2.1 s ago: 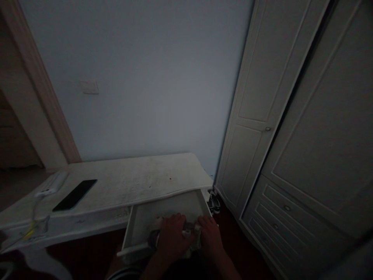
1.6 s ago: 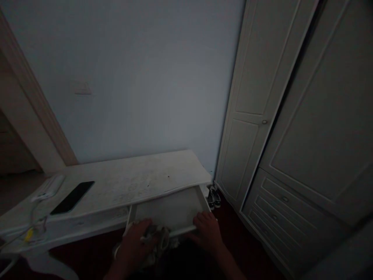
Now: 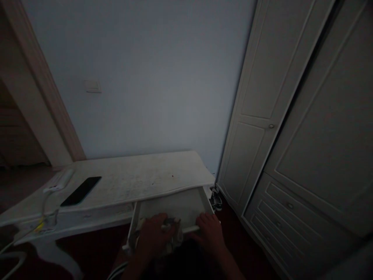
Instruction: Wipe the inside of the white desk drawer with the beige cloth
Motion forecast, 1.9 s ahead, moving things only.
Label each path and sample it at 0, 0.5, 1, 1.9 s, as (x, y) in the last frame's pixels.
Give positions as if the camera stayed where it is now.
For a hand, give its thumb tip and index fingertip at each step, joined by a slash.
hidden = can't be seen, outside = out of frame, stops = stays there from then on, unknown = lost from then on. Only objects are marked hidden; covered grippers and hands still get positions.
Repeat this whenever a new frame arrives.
beige and gray cloth: (167, 236) (180, 233) (160, 235) (180, 233)
left hand: (173, 224)/(168, 222) (183, 224)/(178, 221) (165, 221)/(160, 224) (185, 227)/(181, 218)

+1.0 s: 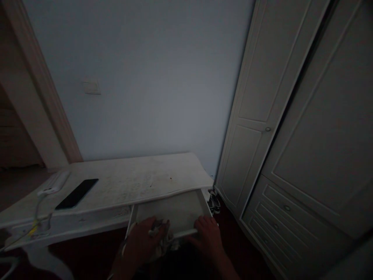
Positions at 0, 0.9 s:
beige and gray cloth: (157, 238) (178, 236)
left hand: (163, 224)/(158, 227) (183, 230)/(179, 221)

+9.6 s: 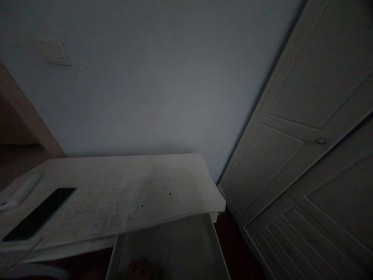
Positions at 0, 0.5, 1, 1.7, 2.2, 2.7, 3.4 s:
beige and gray cloth: hidden hidden outside outside (156, 278) (157, 277) (157, 274)

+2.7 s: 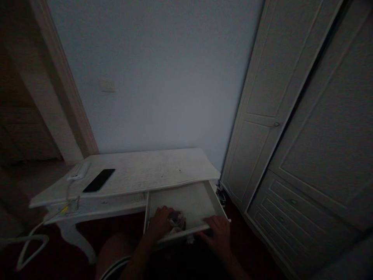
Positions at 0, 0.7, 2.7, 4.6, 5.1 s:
beige and gray cloth: (176, 222) (176, 222) hidden (190, 219) (193, 218)
left hand: (170, 224)/(174, 212) (170, 223)/(174, 214) (163, 223)/(163, 207) (160, 214)/(154, 202) (161, 219)/(158, 204)

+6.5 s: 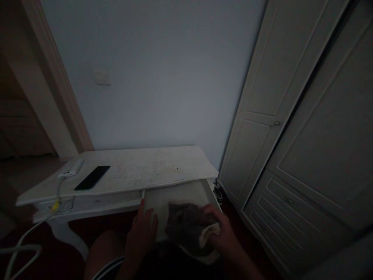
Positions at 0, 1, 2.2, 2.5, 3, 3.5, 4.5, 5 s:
beige and gray cloth: (192, 229) (192, 227) (162, 238) (162, 237) (162, 238) (161, 237) (162, 237) (171, 235)
right hand: (203, 234)/(203, 219) (193, 242)/(189, 212) (161, 253)/(161, 224) (161, 252)/(160, 223) (161, 251)/(161, 224) (160, 252)/(161, 224) (161, 251)/(161, 224) (172, 244)/(169, 223)

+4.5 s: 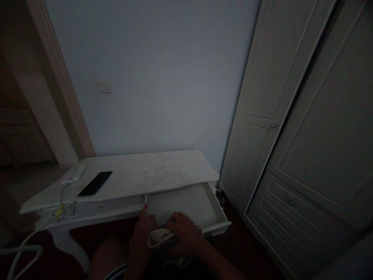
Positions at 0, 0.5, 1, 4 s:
beige and gray cloth: (166, 244) (175, 241) (204, 230) (177, 240)
right hand: (165, 259)/(164, 230) (176, 251)/(173, 229) (207, 233)/(202, 221) (171, 254)/(166, 233)

